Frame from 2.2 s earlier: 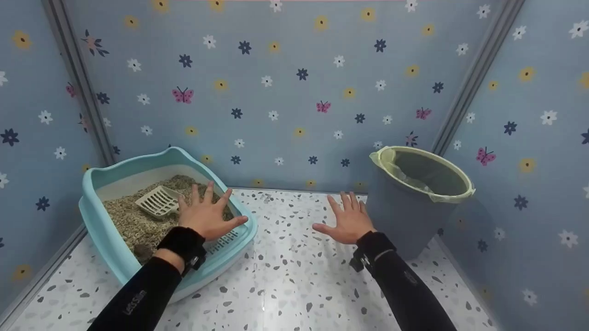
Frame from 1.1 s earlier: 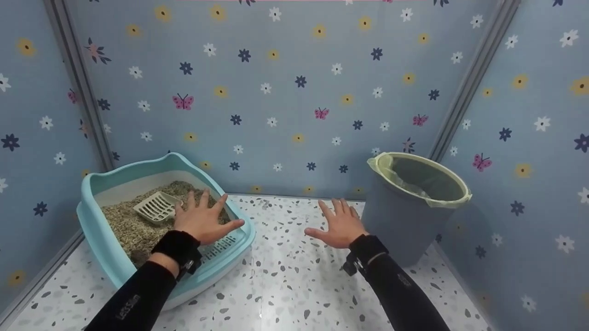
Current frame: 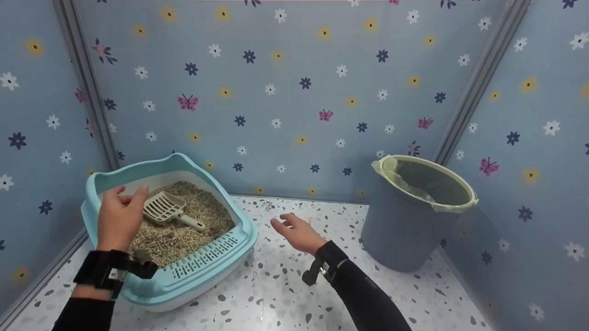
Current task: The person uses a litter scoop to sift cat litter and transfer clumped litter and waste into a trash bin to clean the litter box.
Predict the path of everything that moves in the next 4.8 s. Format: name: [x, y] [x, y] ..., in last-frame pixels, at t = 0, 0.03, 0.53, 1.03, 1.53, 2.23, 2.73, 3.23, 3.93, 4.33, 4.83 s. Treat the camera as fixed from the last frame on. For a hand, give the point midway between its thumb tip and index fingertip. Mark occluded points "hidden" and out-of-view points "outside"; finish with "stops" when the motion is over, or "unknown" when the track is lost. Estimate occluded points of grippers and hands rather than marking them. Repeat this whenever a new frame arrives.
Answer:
light blue litter box: [168, 230] [168, 230] [168, 230] [168, 230] [168, 230] [181, 233] [216, 238] [218, 237] [226, 239] [234, 240] [243, 243]
left hand: [127, 182] [121, 183] [98, 210] [104, 222] [115, 231] [125, 230] [155, 224] [159, 225] [162, 220] [173, 218] [179, 221]
right hand: [270, 215] [268, 216] [249, 223] [241, 226] [235, 228] [248, 237] [274, 256] [270, 229] [278, 236] [287, 244] [295, 245]

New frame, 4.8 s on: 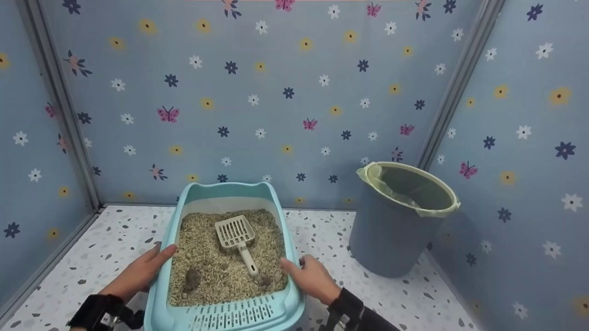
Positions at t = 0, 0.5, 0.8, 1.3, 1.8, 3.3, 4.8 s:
light blue litter box: [228, 258] [230, 258] [233, 260] [240, 264] stops
left hand: [161, 239] [165, 242] [167, 244] [174, 248] [171, 245] [179, 243] [181, 240]
right hand: [282, 258] [278, 238] [282, 244] [293, 251] [292, 252] [269, 258] unknown

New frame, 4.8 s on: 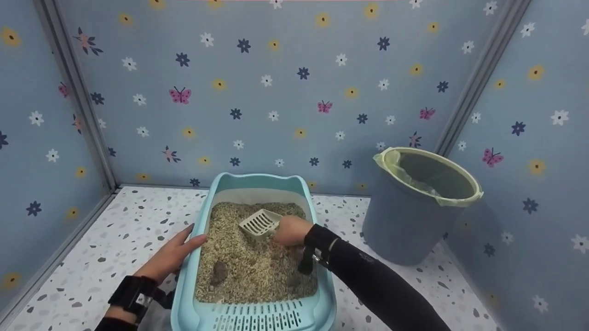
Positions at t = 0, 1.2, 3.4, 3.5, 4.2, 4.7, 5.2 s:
beige slotted litter scoop: hidden [280, 280] [230, 235] [230, 233] [232, 224] [237, 212] [249, 206]
brown waste clump: [220, 271] [220, 271] [228, 226] [229, 225] [232, 221] [236, 214] [248, 210]

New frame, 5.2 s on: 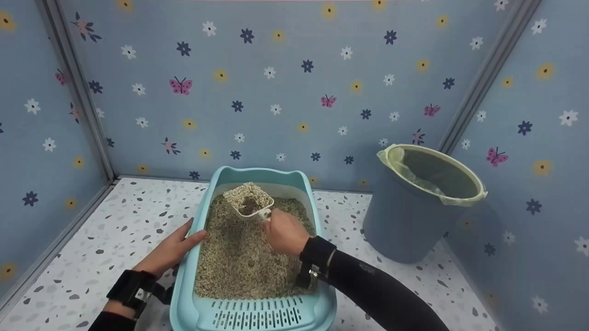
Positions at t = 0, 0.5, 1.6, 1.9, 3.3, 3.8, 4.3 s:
beige slotted litter scoop: [250, 201] [256, 202] [273, 207] [270, 209] [273, 216] stops
brown waste clump: [249, 205] [256, 205] [274, 211] [272, 214] [277, 221] [275, 223] [272, 225]
right hand: [260, 219] [268, 221] [288, 225] [287, 228] [292, 235] unknown

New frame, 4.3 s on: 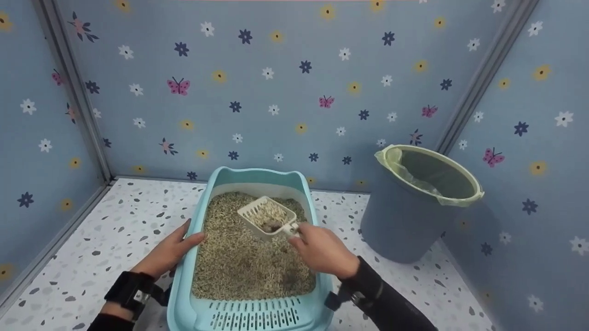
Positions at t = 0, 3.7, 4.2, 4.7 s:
beige slotted litter scoop: [269, 217] [258, 225] [262, 228] [267, 224]

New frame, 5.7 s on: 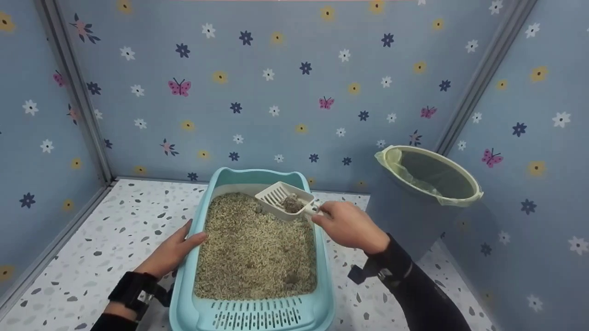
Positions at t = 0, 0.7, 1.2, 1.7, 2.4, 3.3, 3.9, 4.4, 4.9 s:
beige slotted litter scoop: [286, 201] [348, 156] [394, 147] [423, 151] [419, 160] [413, 147] [320, 197] [291, 239] [289, 258]
brown waste clump: [293, 204] [351, 159] [397, 149] [425, 154] [415, 170] hidden hidden hidden hidden
right hand: [309, 216] [366, 175] [409, 168] [431, 170] [433, 182] [423, 167] [342, 203] [309, 240] [312, 239]

